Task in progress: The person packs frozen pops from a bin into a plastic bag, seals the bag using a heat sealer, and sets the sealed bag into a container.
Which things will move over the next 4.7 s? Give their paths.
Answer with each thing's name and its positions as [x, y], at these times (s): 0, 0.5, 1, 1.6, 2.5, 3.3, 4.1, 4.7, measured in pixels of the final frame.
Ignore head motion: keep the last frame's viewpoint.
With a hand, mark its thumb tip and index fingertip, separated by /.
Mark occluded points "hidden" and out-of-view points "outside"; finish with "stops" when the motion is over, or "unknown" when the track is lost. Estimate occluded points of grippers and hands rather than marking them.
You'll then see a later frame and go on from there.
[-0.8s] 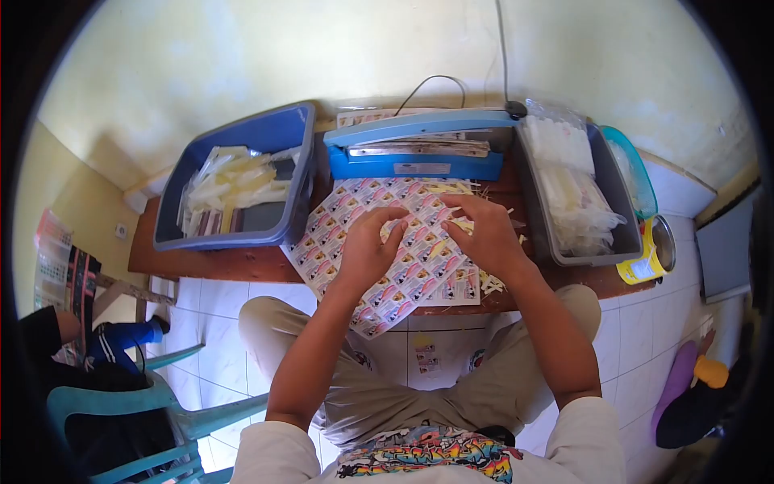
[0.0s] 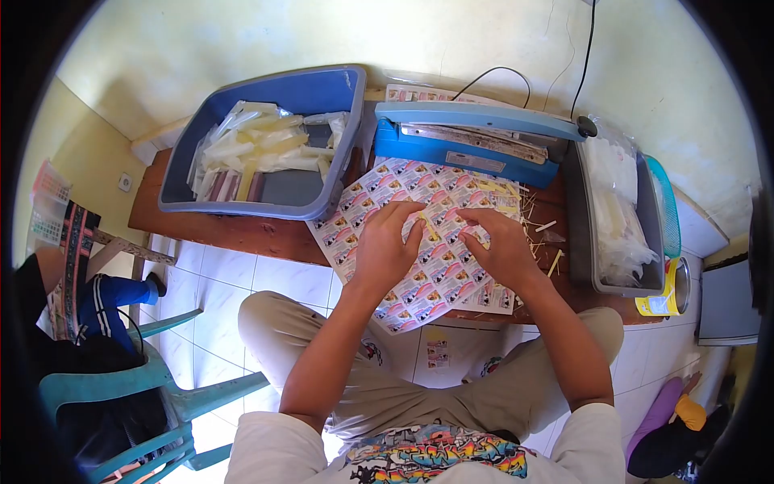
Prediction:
left hand: [421, 223]/[421, 208] [423, 255]/[428, 229] [424, 251]/[434, 237] [423, 255]/[430, 233] [415, 242]/[415, 213] [413, 249]/[413, 219] [413, 251]/[417, 226] [414, 255]/[420, 247]
right hand: [463, 237]/[461, 212] [465, 242]/[461, 222] [462, 244]/[454, 231] [460, 239]/[453, 217] [433, 240]/[429, 224] [433, 234]/[429, 227] [447, 225]/[447, 212] [467, 242]/[465, 239]

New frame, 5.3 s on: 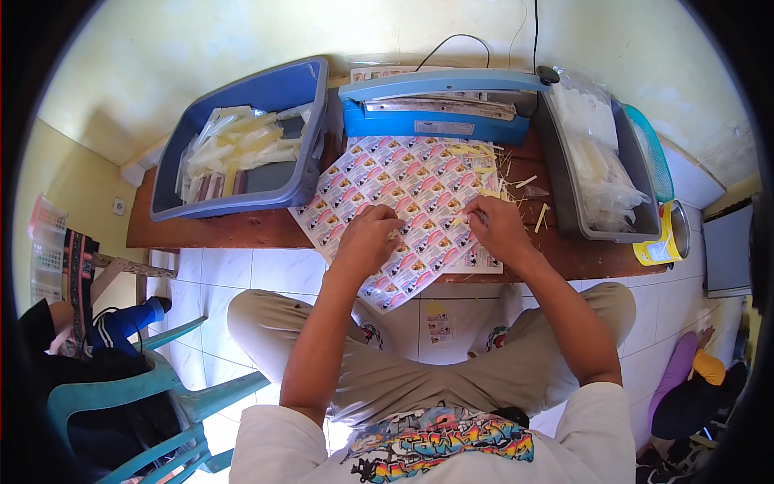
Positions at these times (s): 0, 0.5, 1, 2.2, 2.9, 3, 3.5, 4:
bunch of pale yellow paper strip scraps: [502, 194] [502, 194] [502, 194] [539, 212] [610, 192] [630, 181] [659, 171] [663, 172]
left hand: [398, 243]/[400, 225] [392, 230]/[398, 223] [463, 208]/[465, 203] [495, 224]/[509, 202] [541, 180]/[560, 157] [559, 168]/[580, 147] [603, 157]/[622, 145] [606, 164]/[620, 148]
right hand: [472, 216]/[470, 211] [474, 221]/[473, 216] [520, 210]/[518, 193] [516, 223]/[517, 215] [558, 179]/[561, 168] [576, 168]/[579, 158] [625, 165]/[628, 158] [626, 166]/[628, 159]

